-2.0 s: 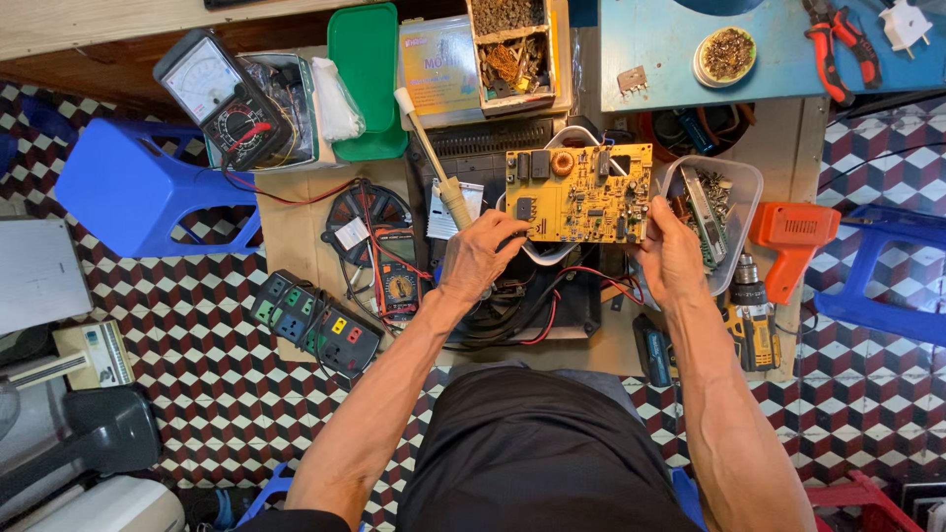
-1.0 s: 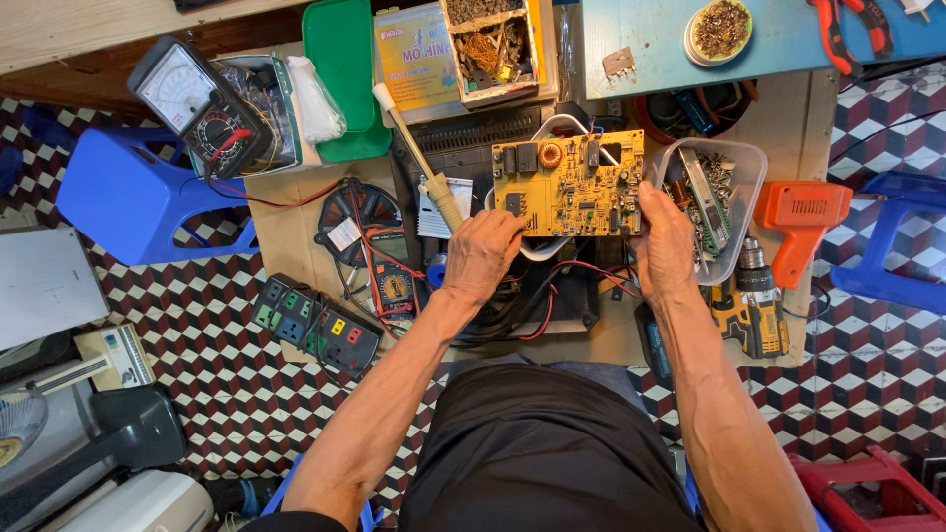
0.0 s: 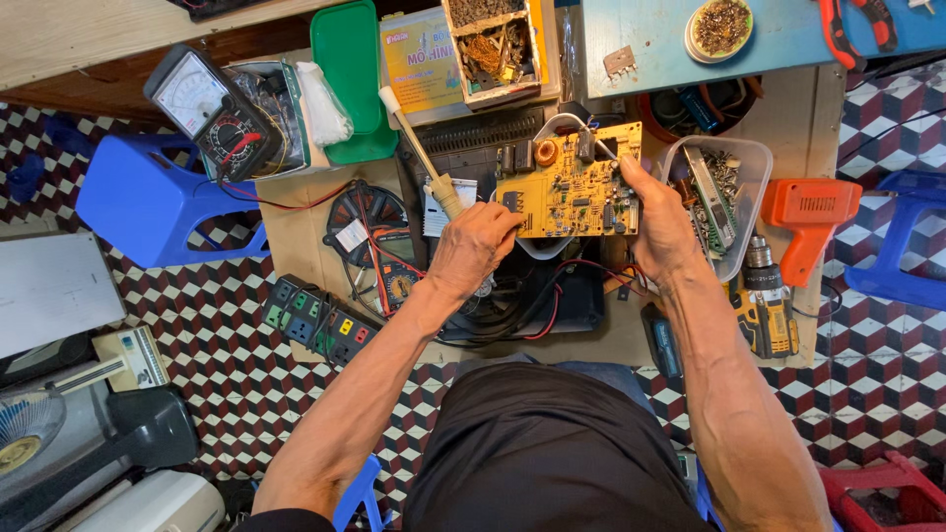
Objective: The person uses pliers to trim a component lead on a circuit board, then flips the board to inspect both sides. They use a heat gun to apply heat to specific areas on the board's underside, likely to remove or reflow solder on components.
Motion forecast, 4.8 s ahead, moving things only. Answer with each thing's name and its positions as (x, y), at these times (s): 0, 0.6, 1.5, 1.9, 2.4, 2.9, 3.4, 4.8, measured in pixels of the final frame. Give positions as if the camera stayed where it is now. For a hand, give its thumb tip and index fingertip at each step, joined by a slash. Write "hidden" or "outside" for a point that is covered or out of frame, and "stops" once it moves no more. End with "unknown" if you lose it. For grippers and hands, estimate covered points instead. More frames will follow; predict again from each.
yellow and green circuit board: (569, 183) (596, 158) (628, 138) (652, 148) (661, 156) (661, 160) (659, 168) (648, 189)
left hand: (510, 235)/(517, 217) (495, 188)/(499, 144) (581, 114)/(585, 139) (619, 102)/(625, 94) (634, 94)/(641, 95) (637, 98)/(644, 99) (641, 106)/(648, 106) (642, 107)/(652, 121)
right hand: (630, 164)/(602, 166) (686, 175)/(664, 142) (702, 199)/(678, 198) (649, 91)/(676, 42) (661, 90)/(692, 52) (661, 91)/(690, 54) (662, 96)/(687, 67) (658, 103)/(666, 71)

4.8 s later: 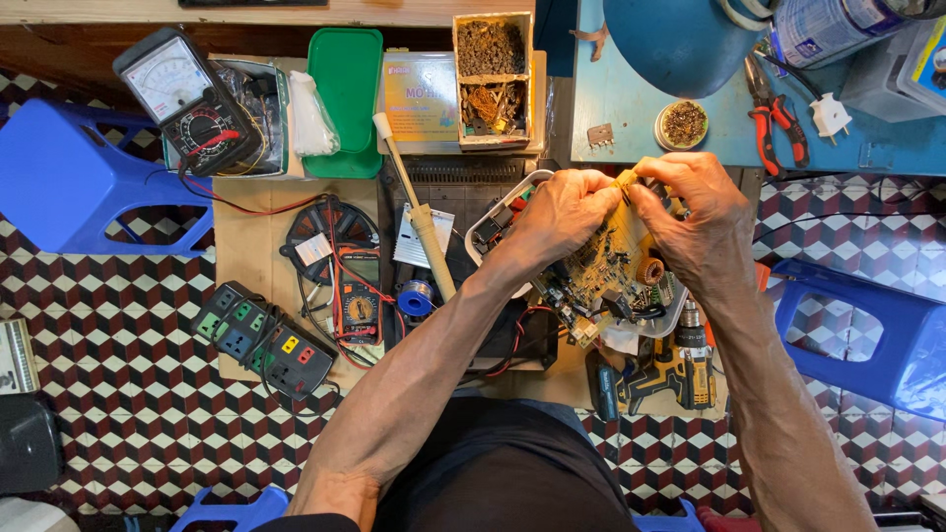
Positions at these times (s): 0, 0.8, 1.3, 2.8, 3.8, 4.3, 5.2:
yellow and green circuit board: (613, 259) (611, 259) (611, 262) (609, 270) (594, 272) (619, 248) (599, 251)
left hand: (615, 190)/(618, 202) (614, 193)/(619, 205) (616, 196)/(622, 204) (605, 211)/(609, 215) (590, 213)/(593, 224) (613, 235)/(606, 225) (584, 247)/(580, 234)
right hand: (631, 191)/(641, 168) (629, 196)/(640, 172) (634, 197)/(644, 171) (658, 201)/(651, 201) (637, 199)/(628, 201) (661, 221)/(657, 207) (616, 242)/(614, 229)

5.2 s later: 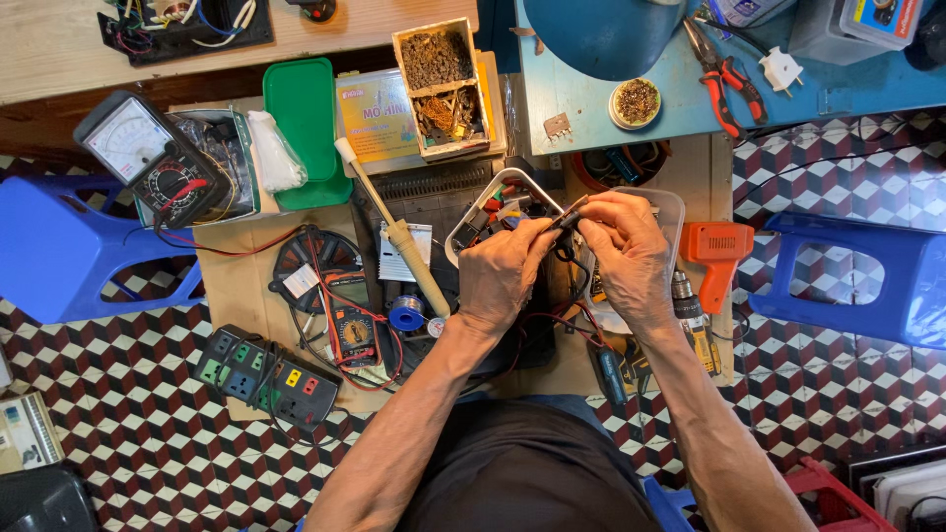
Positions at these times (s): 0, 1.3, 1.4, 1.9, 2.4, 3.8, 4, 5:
yellow and green circuit board: (569, 236) (553, 266) (554, 267) (559, 262) (565, 263) (601, 289) (619, 290) (597, 198)
left hand: (554, 235)/(548, 223) (531, 237)/(541, 237) (528, 237)/(539, 236) (520, 238)/(532, 242) (527, 241)/(544, 236) (524, 251)/(561, 207) (546, 240)/(572, 200) (515, 172)/(513, 173)
right hand: (585, 226)/(581, 212) (558, 221)/(552, 202) (556, 221)/(548, 203) (616, 202)/(610, 177) (603, 241)/(607, 210) (606, 243)/(580, 227) (596, 246)/(565, 253) (666, 189)/(651, 175)

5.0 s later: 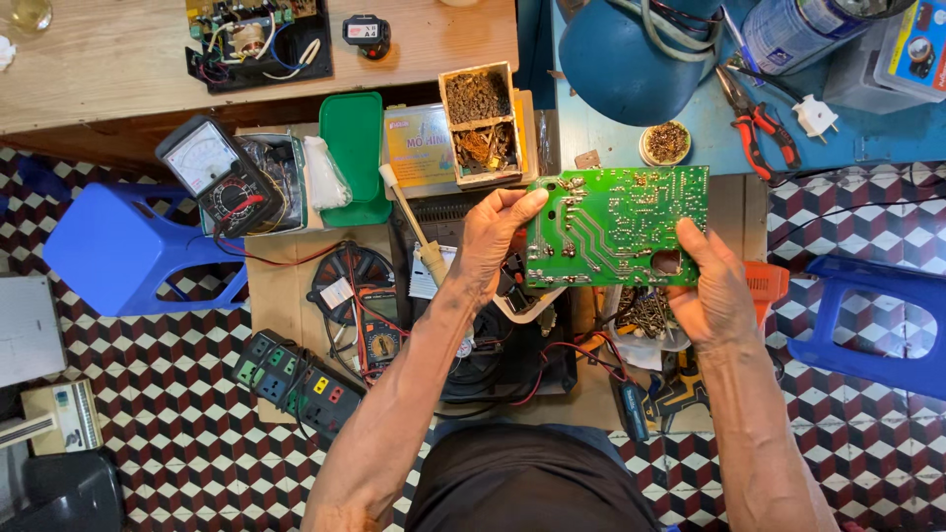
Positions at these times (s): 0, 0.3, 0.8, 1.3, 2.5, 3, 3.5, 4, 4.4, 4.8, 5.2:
yellow and green circuit board: (616, 226) (619, 215) (620, 211) (631, 215) (622, 237) (613, 245) stops
left hand: (537, 198)/(537, 198) (533, 169)/(546, 159) (537, 158)/(561, 157) (554, 159)/(581, 158) (585, 203)/(583, 165) (576, 209)/(570, 188) (575, 213)/(570, 187) (582, 215)/(582, 191) (589, 211)/(590, 189) (596, 204)/(597, 183) (598, 209)/(598, 184)
right hand: (686, 222)/(673, 207) (690, 212)/(672, 204) (676, 212)/(664, 206) (673, 213)/(661, 209) (635, 238)/(618, 235) (625, 236)/(609, 234) (625, 237)/(606, 232) (620, 244)/(605, 246) (617, 246)/(601, 247) (615, 244)/(597, 253) (616, 244)/(601, 243)

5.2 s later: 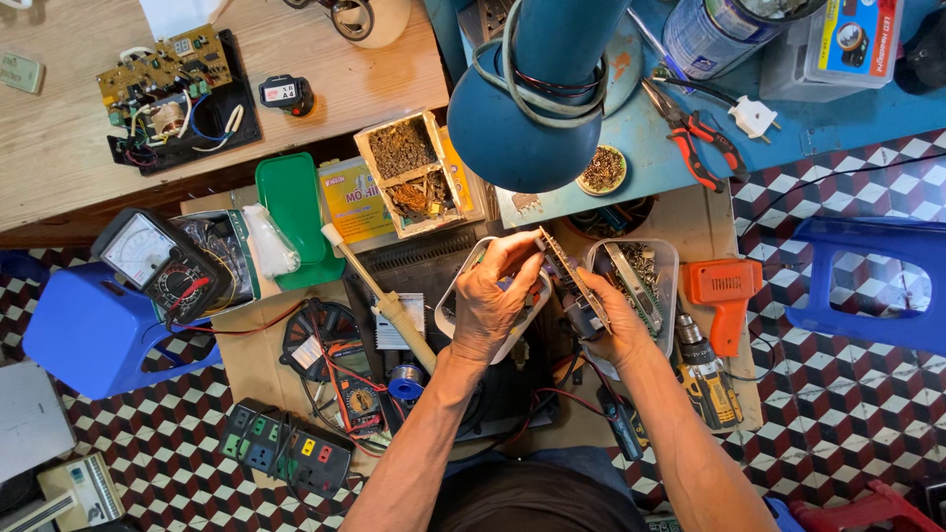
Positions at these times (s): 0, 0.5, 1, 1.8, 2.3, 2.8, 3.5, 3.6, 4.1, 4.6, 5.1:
yellow and green circuit board: (573, 281) (568, 287) (557, 283) (560, 267) (568, 270) (572, 271) (557, 281) (554, 285) (560, 287) (564, 289) (571, 301)
left hand: (540, 260)/(536, 234) (506, 261)/(503, 228) (450, 254)/(478, 229) (462, 239)/(481, 207) (482, 247)/(494, 209) (472, 252)/(489, 214) (459, 232)/(487, 210) (459, 234)/(487, 212) (451, 242)/(478, 213) (461, 251)/(486, 210) (479, 284)/(508, 226)
right hand: (580, 270)/(565, 270) (586, 271)/(569, 271) (619, 264)/(606, 252) (625, 253)/(613, 242) (632, 249)/(624, 250) (634, 254)/(628, 246) (612, 308)/(606, 269) (606, 310)/(602, 270) (636, 299)/(622, 272) (643, 295)/(623, 276) (631, 294)/(615, 275)

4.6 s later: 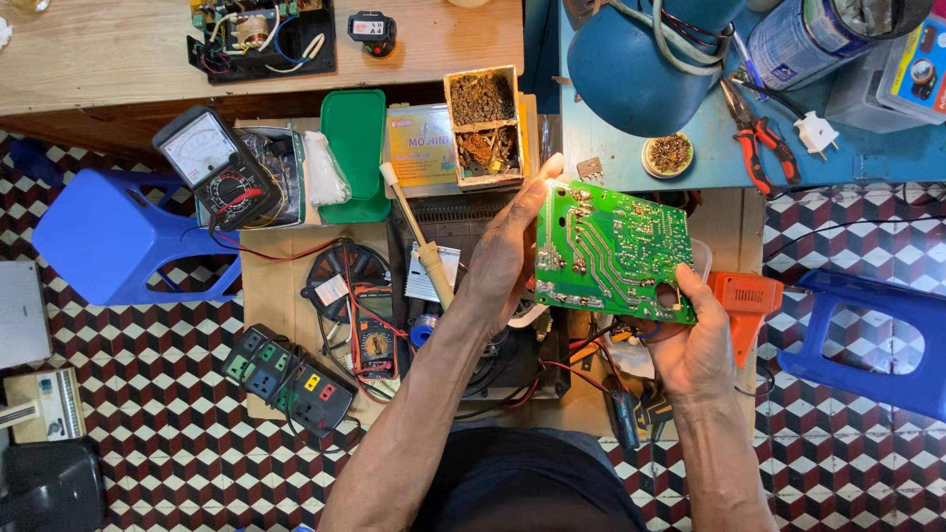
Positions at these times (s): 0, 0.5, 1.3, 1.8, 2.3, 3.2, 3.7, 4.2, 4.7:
yellow and green circuit board: (615, 253) (621, 263) (642, 310) (626, 306) (605, 275) (568, 274) (570, 245) (588, 243) (585, 249)
left hand: (537, 190)/(556, 164) (565, 210)/(585, 174) (653, 382)/(629, 247) (634, 388)/(617, 272) (538, 286)/(553, 274) (515, 260)/(530, 239) (575, 264)/(570, 235) (578, 258)/(582, 234) (576, 268)/(584, 239)
right hand: (685, 272)/(665, 255) (670, 273)/(654, 257) (659, 277)/(638, 252) (635, 272)/(611, 250) (661, 265)/(628, 247) (663, 280)/(641, 256) (643, 259)/(630, 230) (642, 224)/(634, 204) (643, 240)/(635, 219)

